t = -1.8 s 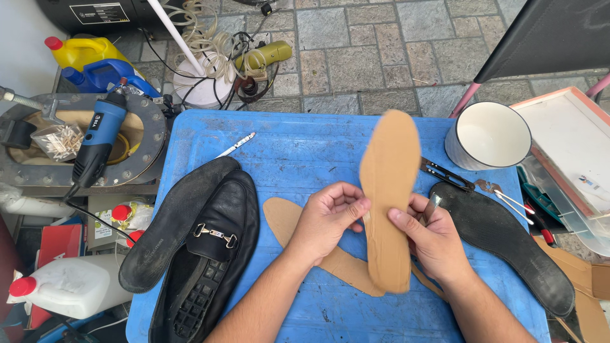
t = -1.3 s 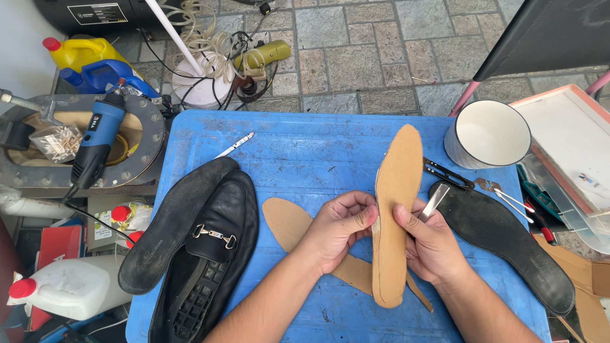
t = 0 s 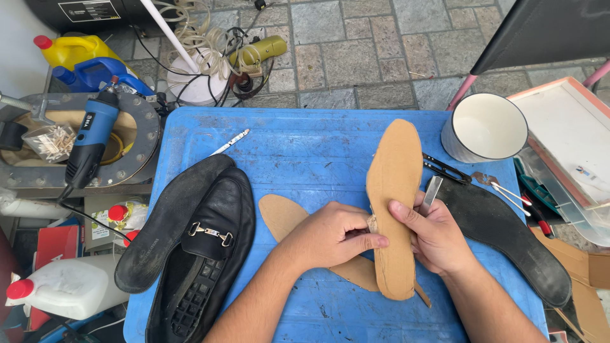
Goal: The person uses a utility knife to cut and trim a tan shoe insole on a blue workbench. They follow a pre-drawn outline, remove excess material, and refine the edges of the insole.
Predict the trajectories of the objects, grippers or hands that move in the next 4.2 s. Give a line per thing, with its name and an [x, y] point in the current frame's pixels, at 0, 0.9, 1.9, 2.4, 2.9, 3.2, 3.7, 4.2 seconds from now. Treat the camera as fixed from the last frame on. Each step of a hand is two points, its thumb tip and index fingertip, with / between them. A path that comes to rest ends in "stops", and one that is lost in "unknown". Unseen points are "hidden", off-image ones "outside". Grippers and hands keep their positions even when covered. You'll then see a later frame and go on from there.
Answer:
tan cardboard insole with drawn outline: [394, 210] [401, 212] [433, 174] [431, 176] [440, 176] [442, 180] [489, 176] [486, 168]
metal utility knife: [429, 198] [436, 193] [437, 195] [437, 194] [444, 201] [447, 205] [482, 206] [468, 201]
thin cardboard strip: [373, 225] [384, 251] [380, 208] [388, 246] [393, 265] [376, 251] [363, 194] [359, 239]
left hand: [384, 245]/[376, 239] [386, 247]/[384, 242] [381, 225]/[376, 199] [376, 223]/[381, 215] [382, 228]/[380, 225] [368, 214]/[366, 217] [353, 209]/[357, 195] [345, 195]/[345, 183]
right hand: [402, 207]/[392, 207] [409, 195]/[399, 200] [407, 197]/[395, 201] [412, 193]/[398, 202] [419, 197]/[403, 205] [426, 195]/[412, 200] [465, 190]/[442, 193] [454, 188]/[428, 187]

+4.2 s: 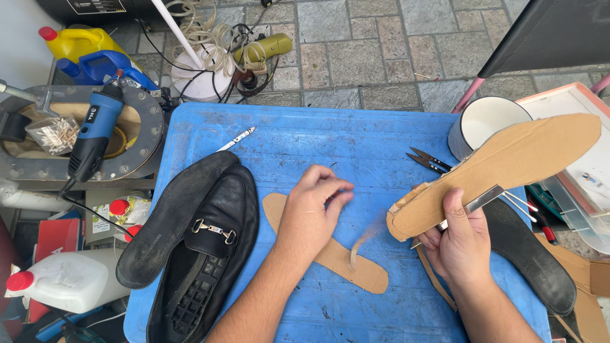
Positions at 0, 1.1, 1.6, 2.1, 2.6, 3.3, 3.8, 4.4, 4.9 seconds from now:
tan cardboard insole with drawn outline: [494, 171] [327, 237] [336, 253] [346, 257] [348, 255] [356, 256] [359, 258] [349, 257] [363, 259]
metal utility knife: [475, 204] [426, 203] [377, 238] [384, 240] [368, 238] [363, 233] [365, 232] [359, 227] [367, 226]
left hand: [349, 195]/[350, 183] [318, 163]/[311, 147] [328, 171]/[335, 166] [334, 177]/[341, 176] [322, 178]/[334, 168] [327, 183]/[341, 175] [328, 186]/[342, 179] [326, 180]/[345, 184] [333, 186]/[346, 182]
right hand: [461, 191]/[434, 189] [407, 221]/[404, 193] [381, 250]/[376, 232] [372, 246]/[372, 234] [365, 244]/[354, 223] [367, 240]/[359, 220] [367, 240]/[360, 217] [368, 241]/[352, 213] [370, 236]/[363, 214]

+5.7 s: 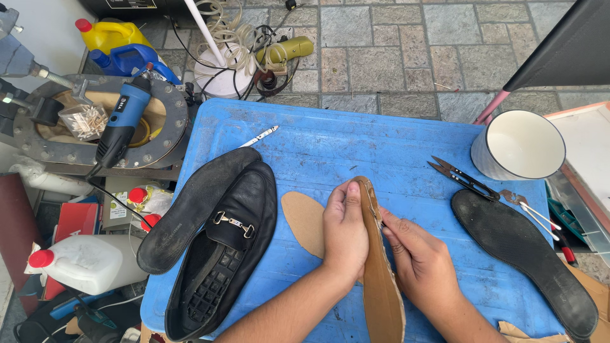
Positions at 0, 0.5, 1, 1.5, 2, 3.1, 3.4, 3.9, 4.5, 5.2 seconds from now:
tan cardboard insole with drawn outline: [377, 262] [371, 260] [373, 259] [383, 259] [377, 262] [387, 264] [388, 266] [391, 270] [392, 270] [389, 275]
metal utility knife: [384, 225] [379, 224] [398, 229] [424, 221] [390, 227] hidden hidden hidden hidden hidden
left hand: [351, 185]/[365, 186] [346, 183]/[363, 191] [347, 178]/[356, 180] [346, 178]/[354, 175] [351, 183]/[364, 186] [360, 193]/[364, 189] unknown
right hand: [386, 234]/[380, 210] [383, 236]/[376, 211] [394, 239]/[385, 222] [413, 231]/[397, 219] [391, 237]/[384, 216] [392, 237]/[388, 213] [392, 237]/[387, 213] [399, 228]/[395, 205] stops

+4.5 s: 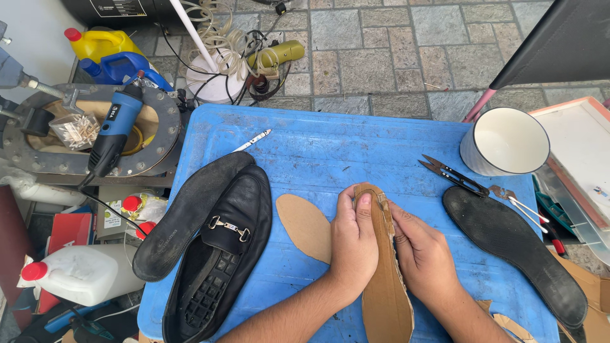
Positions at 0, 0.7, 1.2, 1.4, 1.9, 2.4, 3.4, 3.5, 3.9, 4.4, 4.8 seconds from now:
tan cardboard insole with drawn outline: [384, 267] [382, 272] [386, 268] [384, 272] [385, 271] [372, 268] [375, 256] [375, 257] [372, 260] [370, 265] [364, 276]
metal utility knife: hidden hidden hidden hidden hidden hidden [425, 222] [423, 226] [422, 229] [436, 224] [445, 240]
left hand: [365, 197]/[368, 194] [368, 197]/[379, 198] [374, 196]/[375, 194] [374, 199]/[379, 199] [380, 203]/[370, 194] [372, 192]/[382, 194] [387, 212]/[387, 219] [386, 214]/[390, 222] [393, 220]/[391, 225] [394, 213]/[393, 221] [400, 229]/[403, 242]
right hand: [393, 225]/[388, 204] [393, 223]/[388, 203] [398, 221]/[394, 200] [399, 221]/[395, 199] [399, 219]/[393, 199] [397, 214]/[389, 199] [407, 227]/[402, 220] [406, 229]/[399, 220] [406, 234]/[395, 225] [410, 227]/[402, 219] [427, 246]/[425, 240]

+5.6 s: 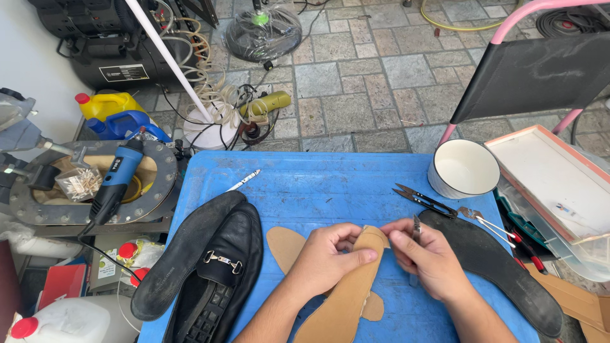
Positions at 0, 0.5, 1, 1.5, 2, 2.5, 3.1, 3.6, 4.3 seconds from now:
tan cardboard insole with drawn outline: [347, 292] [335, 292] [317, 274] [322, 273] [319, 264] [316, 264] [339, 254] [347, 285] [345, 289]
metal utility knife: [416, 248] [406, 251] [411, 249] [410, 256] [411, 243] [412, 248] [408, 238] [378, 236] [378, 236]
left hand: [373, 254]/[371, 241] [372, 259]/[366, 248] [376, 262]/[371, 251] [381, 273]/[377, 259] [374, 256]/[365, 240] [374, 258]/[367, 243] [354, 221]/[346, 215] [355, 224]/[363, 228] [364, 231]/[364, 235]
right hand: [395, 234]/[384, 234] [389, 238]/[382, 241] [390, 240]/[385, 244] [394, 249]/[391, 254] [389, 236]/[389, 233] [378, 259]/[383, 239] [413, 234]/[393, 211] [376, 244]/[374, 212] [377, 246]/[370, 219]

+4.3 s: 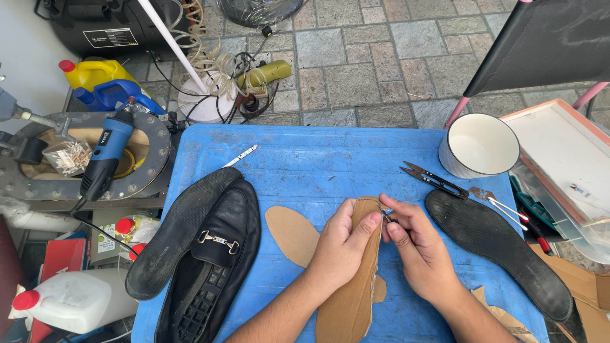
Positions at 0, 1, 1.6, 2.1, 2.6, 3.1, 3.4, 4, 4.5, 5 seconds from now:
tan cardboard insole with drawn outline: [354, 274] [342, 273] [341, 273] [348, 261] [328, 203] [328, 209] [326, 208] [324, 206] [321, 200] [310, 199]
metal utility knife: [390, 219] [392, 221] [390, 219] [403, 218] hidden hidden hidden [400, 206] [403, 208] [406, 204]
left hand: [376, 214]/[375, 218] [376, 219]/[370, 222] [376, 216]/[375, 221] [393, 234]/[377, 208] [372, 214]/[373, 185] [382, 216]/[370, 200] [381, 216]/[369, 200] [381, 213]/[367, 195] [371, 219]/[366, 200] [363, 227]/[354, 204]
right hand: [388, 229]/[382, 200] [397, 227]/[380, 205] [396, 228]/[381, 205] [405, 223]/[399, 203] [396, 225]/[395, 194] [395, 228]/[398, 195] [397, 225]/[404, 199] [399, 217]/[393, 202] [410, 215]/[394, 211] [402, 216]/[392, 203]

